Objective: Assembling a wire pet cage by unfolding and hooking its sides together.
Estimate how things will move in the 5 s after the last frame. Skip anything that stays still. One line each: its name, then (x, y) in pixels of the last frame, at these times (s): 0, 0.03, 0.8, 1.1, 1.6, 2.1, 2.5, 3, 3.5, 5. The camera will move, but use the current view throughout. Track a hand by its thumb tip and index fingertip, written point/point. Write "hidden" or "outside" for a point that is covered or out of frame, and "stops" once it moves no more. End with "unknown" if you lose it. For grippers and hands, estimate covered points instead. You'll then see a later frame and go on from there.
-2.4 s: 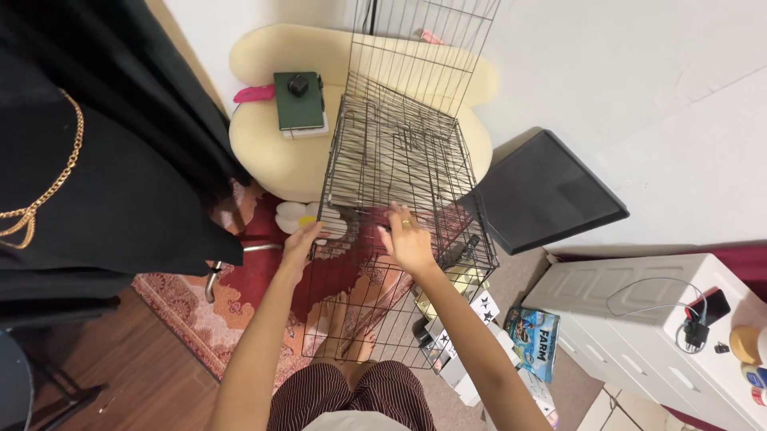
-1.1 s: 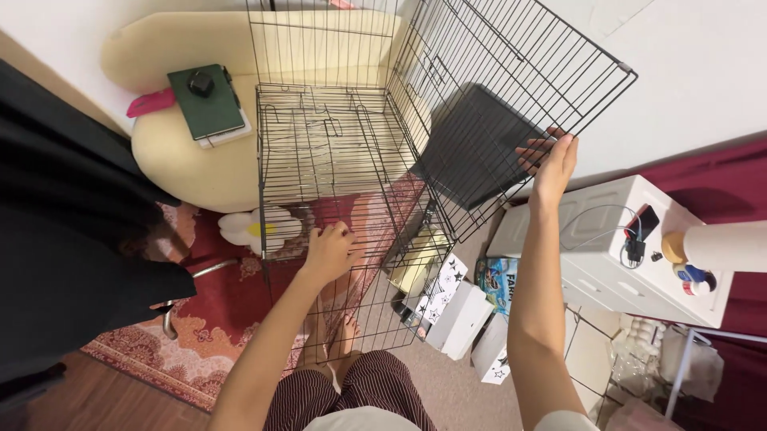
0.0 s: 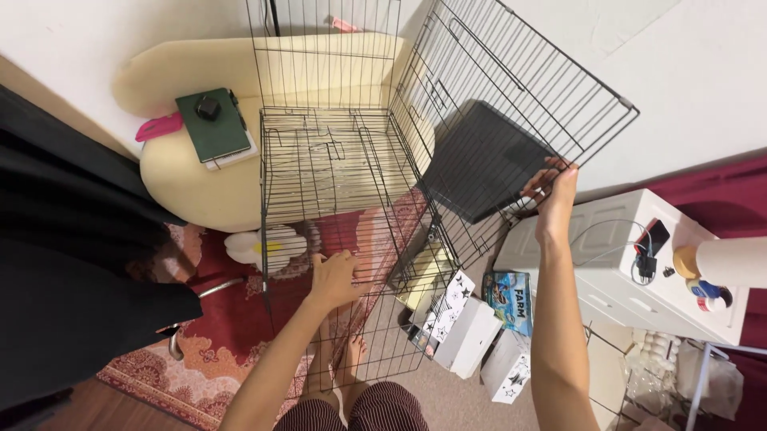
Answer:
black wire pet cage: (350, 201) (351, 203) (345, 196) (342, 198) (346, 218) (338, 234) (326, 237) (314, 211) (314, 219) (333, 187)
left hand: (370, 288)/(359, 271) (371, 289)/(359, 271) (293, 321)/(236, 316) (266, 362)/(267, 364) (269, 383)/(278, 396) (261, 380)/(277, 383) (256, 370)/(270, 360) (238, 373)/(255, 366) (237, 386)/(236, 394) (352, 274)/(340, 269)
right hand: (578, 167)/(548, 160) (577, 168)/(548, 160) (565, 171)/(543, 169) (569, 174)/(546, 172) (579, 181)/(555, 177) (524, 233)/(511, 228) (502, 235)/(490, 229) (504, 223)/(490, 217) (515, 212)/(500, 210) (565, 227)/(546, 223)

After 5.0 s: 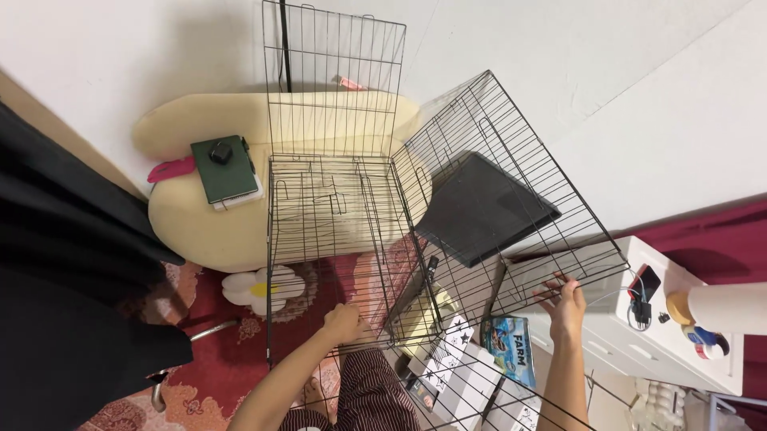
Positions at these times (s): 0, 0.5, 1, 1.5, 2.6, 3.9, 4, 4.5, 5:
black wire pet cage: (350, 239) (353, 240) (351, 239) (355, 244) (342, 244) (352, 252) (354, 254) (351, 258) (347, 263)
left hand: (367, 326)/(354, 320) (367, 328)/(357, 317) (364, 330)/(353, 320) (361, 332)/(349, 325) (361, 348)/(348, 324) (372, 353)/(355, 342) (372, 353)/(355, 343) (377, 354)/(354, 345) (407, 323)/(390, 302)
right hand: (576, 277)/(557, 273) (588, 290)/(564, 287) (560, 307)/(546, 311) (511, 330)/(506, 333) (494, 311)/(489, 317) (492, 333)/(487, 333) (494, 331)/(489, 331) (525, 324)/(508, 320) (516, 339)/(501, 336)

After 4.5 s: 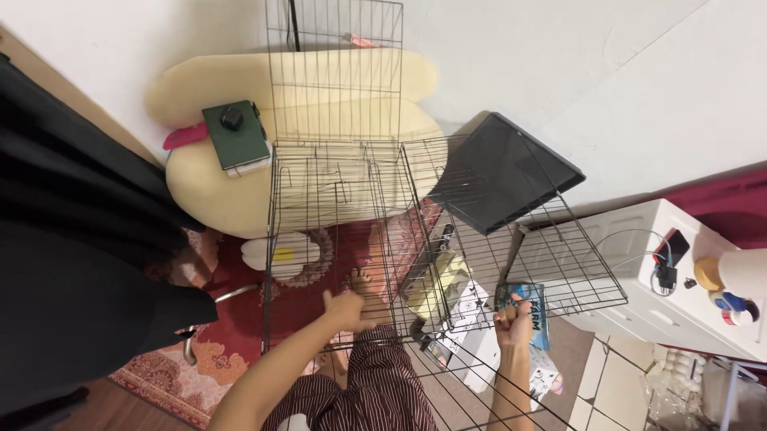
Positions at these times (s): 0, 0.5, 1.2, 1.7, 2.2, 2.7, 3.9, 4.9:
black wire pet cage: (354, 230) (350, 235) (354, 243) (359, 247) (355, 249) (359, 249) (361, 243) (365, 219)
left hand: (379, 325)/(356, 315) (410, 295)/(394, 274) (413, 295)/(408, 297) (415, 301)/(410, 301) (414, 308)/(412, 307) (413, 308)/(409, 304) (342, 375)/(347, 362) (336, 333)/(331, 326)
right hand: (531, 299)/(514, 294) (522, 313)/(506, 310) (529, 327)/(511, 325) (537, 335)/(521, 330) (531, 340)/(522, 338) (506, 343)/(501, 339) (508, 330)/(509, 322) (477, 339)/(471, 328)

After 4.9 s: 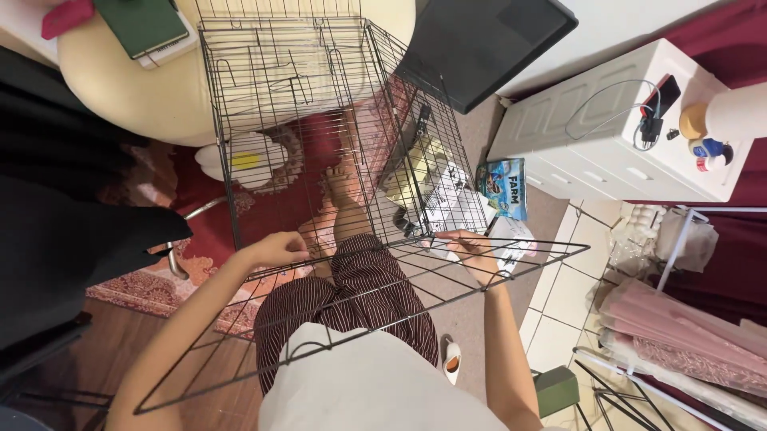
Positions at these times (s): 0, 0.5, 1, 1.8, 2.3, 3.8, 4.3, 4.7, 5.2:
black wire pet cage: (314, 132) (315, 131) (299, 138) (308, 162) (313, 171) (312, 169) (317, 173) (309, 158) (300, 145)
left hand: (305, 258)/(301, 251) (283, 259)/(291, 254) (269, 280)/(285, 254) (257, 282)/(216, 259) (242, 270)/(212, 246) (241, 274)/(213, 241) (300, 274)/(307, 253) (319, 280)/(315, 262) (313, 276)/(310, 257)
right hand: (446, 245)/(439, 235) (446, 241)/(439, 233) (457, 233)/(434, 226) (391, 172)/(398, 166) (401, 175)/(402, 172) (398, 170)/(406, 175) (441, 225)/(449, 228) (458, 226)/(463, 238) (496, 200)/(497, 209)

